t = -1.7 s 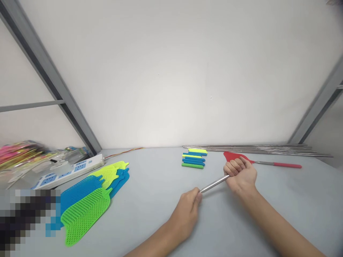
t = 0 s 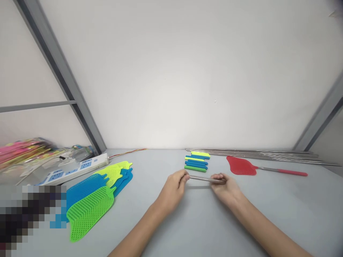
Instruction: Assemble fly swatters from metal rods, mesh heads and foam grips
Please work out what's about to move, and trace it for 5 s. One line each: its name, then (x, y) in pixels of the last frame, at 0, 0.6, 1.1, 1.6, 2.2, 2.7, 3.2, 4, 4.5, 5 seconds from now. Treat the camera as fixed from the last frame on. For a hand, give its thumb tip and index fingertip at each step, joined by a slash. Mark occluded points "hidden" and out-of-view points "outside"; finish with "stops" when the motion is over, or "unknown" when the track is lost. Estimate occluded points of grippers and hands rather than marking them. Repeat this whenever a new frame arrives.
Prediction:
telescopic metal rod: (205, 179) (193, 179) (193, 179) (192, 177) (192, 179) (192, 179) (192, 179) (193, 181) (195, 181) (199, 181)
green mesh swatter head: (90, 210) (90, 210) (90, 210) (90, 210) (90, 210) (92, 212) (93, 210) (147, 204) (152, 210) (152, 212)
left hand: (188, 175)/(189, 184) (176, 173)/(175, 182) (175, 173)/(175, 181) (171, 169)/(174, 173) (130, 196)/(130, 191) (104, 215)/(97, 188) (107, 206)/(99, 187) (157, 209)/(153, 182) (160, 217)/(158, 187) (161, 219)/(160, 189)
right hand: (219, 173)/(225, 178) (205, 176)/(206, 179) (205, 177)/(205, 179) (207, 176)/(205, 178) (207, 176)/(206, 178) (207, 176)/(206, 178) (208, 176)/(206, 178) (209, 175)/(209, 178) (210, 176)/(211, 178) (213, 175)/(215, 179)

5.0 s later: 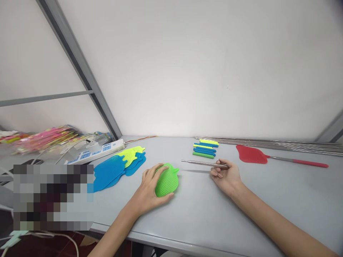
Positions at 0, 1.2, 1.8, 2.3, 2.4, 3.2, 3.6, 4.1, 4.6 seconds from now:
telescopic metal rod: (205, 164) (204, 169) (204, 170) stops
green mesh swatter head: (163, 184) (161, 187) (162, 189) (163, 191) (163, 192) (163, 197) stops
left hand: (170, 193)/(169, 168) (171, 198)/(171, 171) (171, 202)/(172, 174) (172, 205)/(174, 177) (172, 205)/(175, 177) stops

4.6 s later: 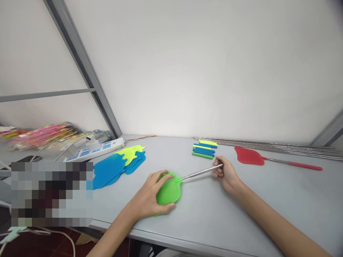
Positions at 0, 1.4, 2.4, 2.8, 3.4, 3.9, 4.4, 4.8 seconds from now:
telescopic metal rod: (202, 172) (202, 173) (203, 173) (206, 173) (207, 171) (214, 166) (217, 168) (223, 172)
green mesh swatter head: (166, 193) (165, 195) (164, 198) (167, 202) (170, 199) (173, 184) (180, 202) (186, 210)
left hand: (170, 205)/(174, 177) (169, 207)/(175, 179) (169, 207)/(175, 179) (173, 213)/(176, 181) (179, 213)/(178, 178) (163, 175)/(169, 169) (177, 190)/(184, 184) (190, 200)/(188, 186)
right hand: (217, 157)/(218, 165) (216, 158)/(217, 166) (209, 162)/(203, 171) (211, 159)/(206, 171) (210, 159)/(207, 169) (218, 154)/(215, 163) (220, 153)/(219, 165) (224, 155)/(227, 169)

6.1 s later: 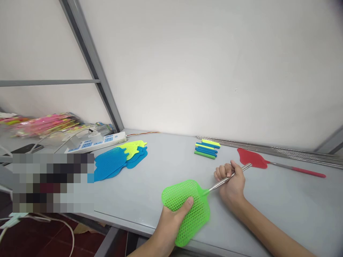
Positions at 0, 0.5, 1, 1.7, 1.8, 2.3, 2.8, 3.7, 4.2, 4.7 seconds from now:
telescopic metal rod: (229, 178) (230, 172) (228, 169) (227, 172) (227, 173) (225, 174) (224, 174) (226, 172) stops
left hand: (191, 198)/(190, 186) (192, 198)/(191, 185) (191, 197)/(193, 186) (189, 197)/(190, 186) (188, 197)/(190, 187) (183, 194)/(184, 184) (181, 196)/(181, 186) (184, 193)/(183, 183) (185, 194)/(187, 184) (185, 194)/(186, 183)
right hand: (232, 162)/(231, 177) (231, 156)/(233, 171) (230, 154)/(231, 165) (236, 154)/(245, 162) (236, 154)/(245, 163) (237, 153)/(244, 165) (239, 153)/(244, 165) (242, 151)/(247, 163) stops

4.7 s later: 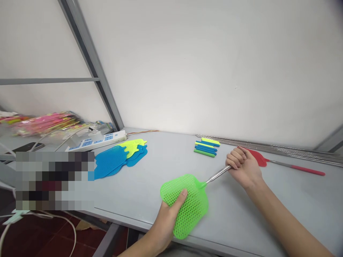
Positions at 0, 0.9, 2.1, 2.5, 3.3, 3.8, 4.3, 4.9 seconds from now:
telescopic metal rod: (226, 169) (225, 170) (221, 170) (223, 168) (218, 166) stops
right hand: (240, 149)/(246, 160) (240, 149)/(246, 161) (235, 149)/(240, 161) (238, 148)/(242, 158) (235, 146)/(218, 147) (234, 146)/(213, 152) (231, 146)/(213, 152) (227, 147)/(213, 156)

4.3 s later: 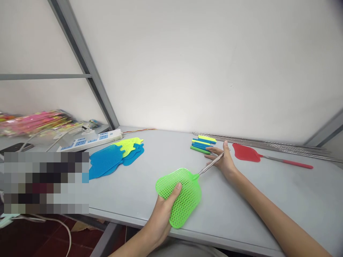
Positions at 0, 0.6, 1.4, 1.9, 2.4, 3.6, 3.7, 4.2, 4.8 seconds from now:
telescopic metal rod: (213, 163) (213, 162) (213, 160) (213, 157) (215, 160) (219, 164) (219, 165) (219, 165) (221, 168)
green foam grip: (200, 151) (200, 150) (209, 143) (230, 144) (243, 146) (246, 149) stops
right hand: (227, 143)/(209, 149) (223, 144)/(209, 153) (238, 141)/(220, 145) (248, 141)/(240, 141) (259, 142)/(253, 141) (261, 142)/(259, 142) stops

